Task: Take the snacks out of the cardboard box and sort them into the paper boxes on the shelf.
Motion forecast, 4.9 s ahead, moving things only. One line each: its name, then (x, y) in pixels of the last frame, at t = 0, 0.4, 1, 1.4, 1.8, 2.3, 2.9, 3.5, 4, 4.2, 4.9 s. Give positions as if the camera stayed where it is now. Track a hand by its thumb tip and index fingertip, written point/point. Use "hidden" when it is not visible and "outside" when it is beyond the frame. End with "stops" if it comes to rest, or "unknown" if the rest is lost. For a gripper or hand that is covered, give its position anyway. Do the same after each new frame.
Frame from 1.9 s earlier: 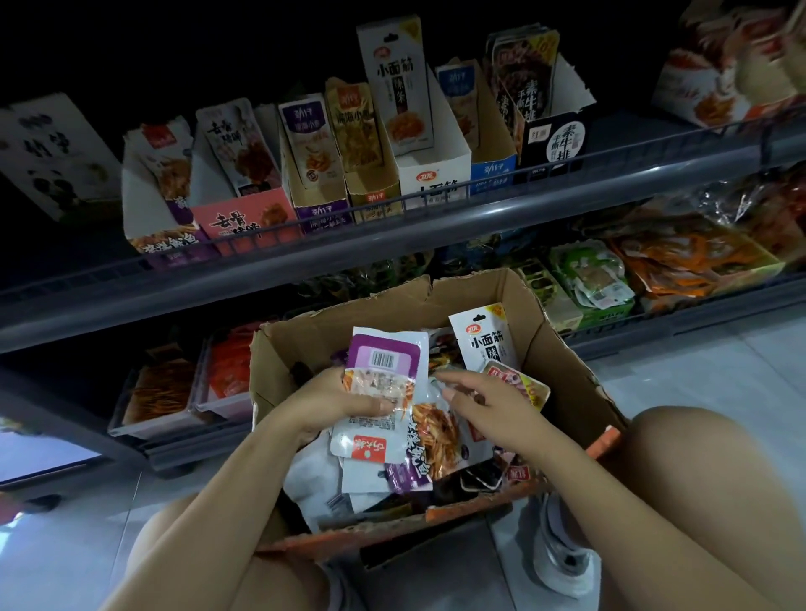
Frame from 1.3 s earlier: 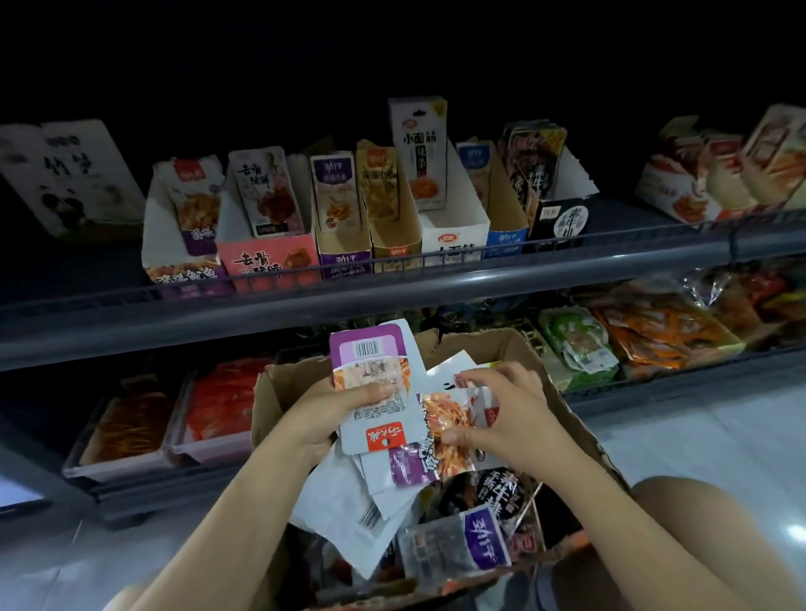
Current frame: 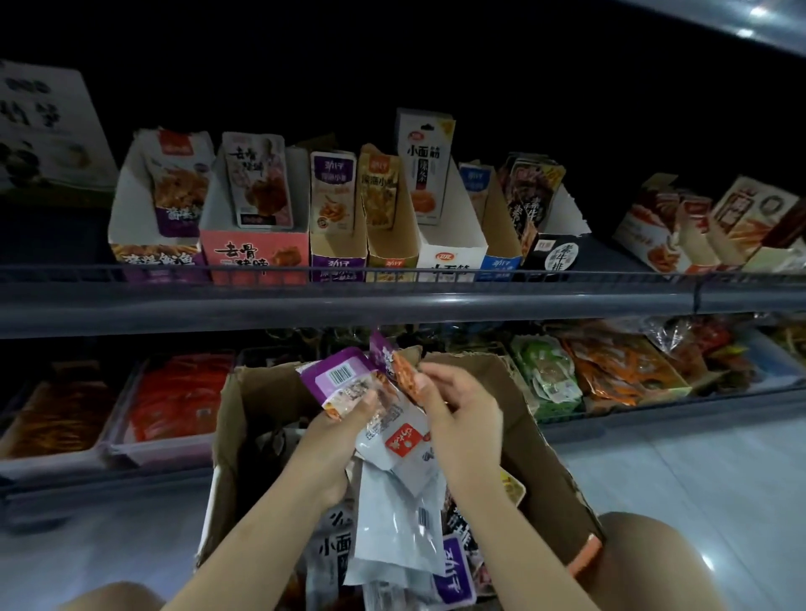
purple and white squid snack packets: (365, 408) (334, 397) (327, 396) (344, 367) (388, 331) (409, 324) (411, 317) (393, 311) (389, 268) (381, 281) (251, 189)
purple and white squid snack packet: (399, 372) (374, 385) (354, 380) (365, 359) hidden hidden hidden hidden hidden hidden hidden
stack of white spicy gluten strip packets: (398, 510) (388, 505) (362, 507) (373, 495) (367, 461) (369, 444) (363, 445) (347, 429) (320, 404) (320, 406) (186, 372)
left hand: (379, 390)/(387, 395) (371, 384)/(376, 383) (360, 372)/(366, 374) (369, 389)/(384, 373) (373, 416)/(386, 399) (370, 416)/(378, 396) (365, 411)/(372, 392) (350, 393)/(354, 374) (319, 377)/(329, 359) (320, 376)/(330, 359) (174, 339)/(189, 319)
right hand: (416, 378)/(414, 364) (392, 402)/(375, 379) (378, 431)/(363, 399) (399, 379)/(387, 372) (417, 326)/(414, 322) (440, 268)/(438, 263) (404, 310)/(434, 240) (379, 308)/(416, 254) (385, 267)/(411, 222) (382, 281)/(404, 233) (248, 176)/(268, 123)

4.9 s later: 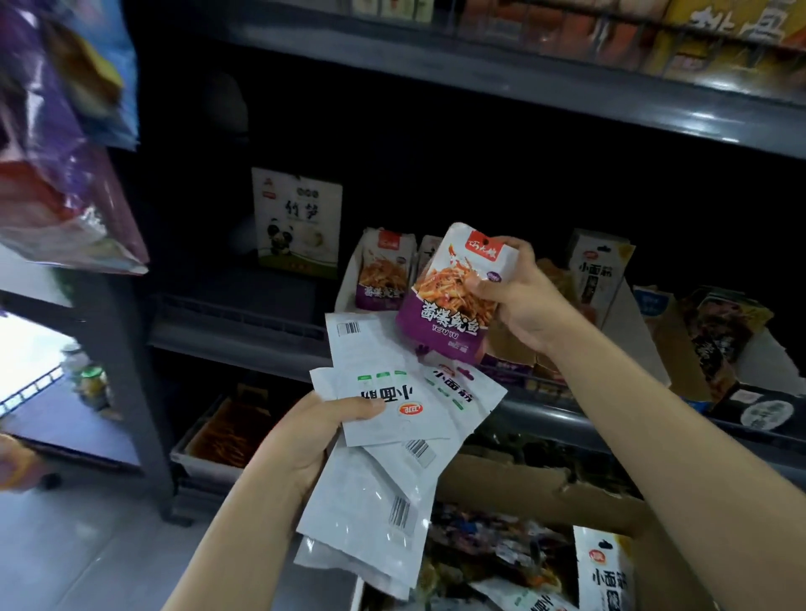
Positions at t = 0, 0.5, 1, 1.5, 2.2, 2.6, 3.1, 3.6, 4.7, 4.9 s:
purple and white squid snack packets: (457, 292) (386, 249) (379, 277) stops
stack of white spicy gluten strip packets: (384, 443) (322, 394) (319, 391) (317, 384) (316, 390) (352, 436) (499, 476) (546, 516) (518, 501) (515, 506)
left hand: (386, 412)/(391, 394) (325, 361)/(332, 347) (315, 362)/(325, 348) (314, 360)/(326, 351) (312, 361)/(321, 350) (360, 399)/(362, 377) (506, 447)/(497, 422) (552, 529)/(558, 493) (509, 485)/(514, 468) (511, 487)/(514, 469)
right hand: (464, 285)/(485, 243) (390, 233)/(394, 213) (385, 266)/(388, 236) (387, 258)/(391, 237) (378, 257)/(383, 233) (386, 332)/(393, 334) (506, 422)/(533, 403) (606, 457)/(631, 462) (627, 455)/(622, 438) (600, 447)/(594, 431)

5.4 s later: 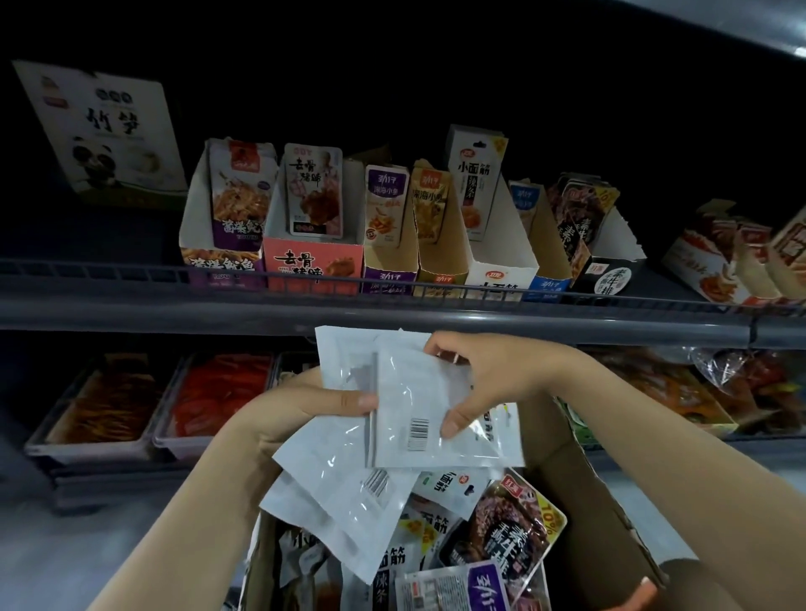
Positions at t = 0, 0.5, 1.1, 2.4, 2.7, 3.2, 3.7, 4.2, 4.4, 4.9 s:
stack of white spicy gluten strip packets: (390, 426) (407, 397) (425, 413) (445, 393) (468, 380) (468, 375) (469, 383) (457, 401) (459, 405) (438, 423)
left hand: (386, 412)/(400, 377) (372, 388)/(379, 365) (400, 387)/(403, 366) (375, 342)/(396, 344) (374, 333)/(403, 334) (370, 371)/(403, 344) (404, 343)/(431, 353) (415, 415)/(420, 376) (405, 409)/(415, 383) (415, 401)/(430, 398)
right hand: (438, 428)/(417, 368) (484, 375)/(471, 346) (459, 408)/(450, 373) (497, 392)/(483, 372) (519, 368)/(503, 348) (524, 374)/(513, 347) (500, 372)/(488, 346) (477, 380)/(471, 358) (489, 394)/(485, 362) (469, 411)/(428, 376)

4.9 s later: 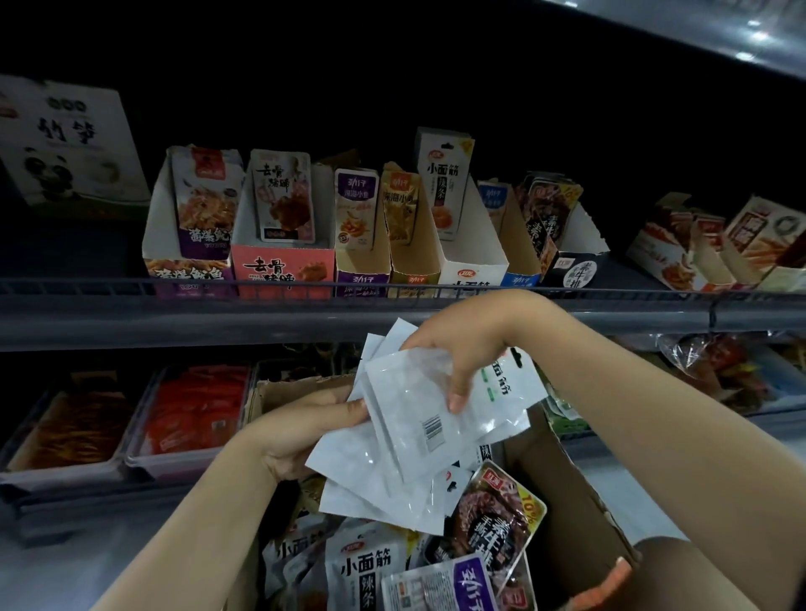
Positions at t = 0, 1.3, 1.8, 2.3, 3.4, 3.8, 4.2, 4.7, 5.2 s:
stack of white spicy gluten strip packets: (413, 422) (412, 394) (399, 397) (415, 445) (490, 354) (523, 326) (531, 324) (510, 319) (517, 327)
left hand: (387, 401)/(405, 398) (356, 359)/(382, 358) (358, 342)/(391, 350) (412, 466)/(370, 407) (499, 321)/(441, 301) (539, 346)/(489, 271) (563, 343)/(511, 286) (523, 322)/(506, 294) (497, 339)/(493, 323)
right hand: (444, 408)/(403, 376) (416, 360)/(432, 331) (395, 396)/(398, 358) (417, 491)/(427, 428) (499, 334)/(499, 324) (539, 313)/(517, 306) (575, 320)/(517, 304) (533, 328)/(521, 302) (530, 333)/(542, 296)

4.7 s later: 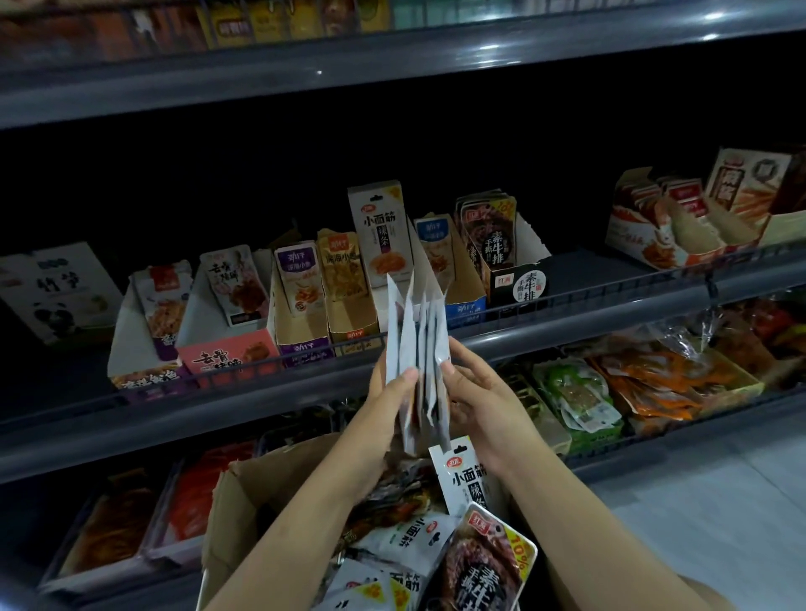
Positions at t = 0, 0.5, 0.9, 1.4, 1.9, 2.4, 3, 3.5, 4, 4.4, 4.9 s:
stack of white spicy gluten strip packets: (417, 363) (424, 369) (413, 380) (404, 375) (406, 275) (388, 199) (378, 210) (398, 231) (397, 263) (395, 246) (390, 247)
left hand: (419, 366)/(411, 338) (406, 385)/(413, 367) (394, 378)/(397, 361) (396, 378)/(393, 363) (406, 277)/(396, 279) (385, 211)/(368, 194) (375, 222)/(354, 201) (392, 270)/(383, 242) (390, 274)/(380, 250) (389, 266)/(368, 222) (388, 252)/(341, 180)
right hand: (438, 368)/(436, 339) (421, 377)/(444, 332) (409, 387)/(432, 336) (425, 371)/(457, 322) (418, 281)/(437, 244) (395, 217)/(412, 188) (387, 229)/(399, 200) (403, 246)/(416, 217) (401, 270)/(407, 236) (393, 262)/(410, 207) (388, 252)/(415, 183)

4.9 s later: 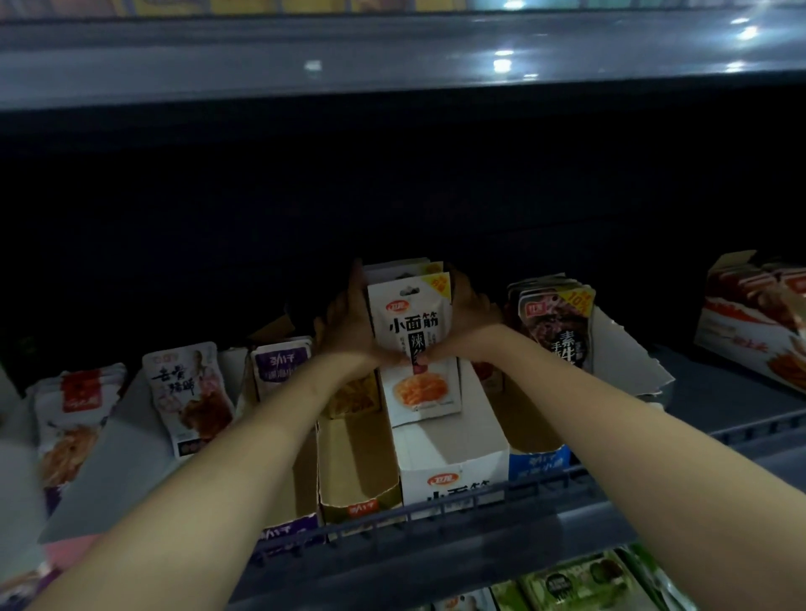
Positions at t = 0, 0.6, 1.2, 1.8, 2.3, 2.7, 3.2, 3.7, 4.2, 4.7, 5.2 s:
left hand: (414, 357)/(354, 258) (415, 315)/(417, 259) (417, 349)/(427, 296) (452, 470)/(441, 387) outside outside outside outside outside outside outside
right hand: (414, 357)/(451, 264) (419, 343)/(446, 263) (431, 370)/(447, 306) (469, 510)/(463, 435) outside outside outside outside outside outside outside

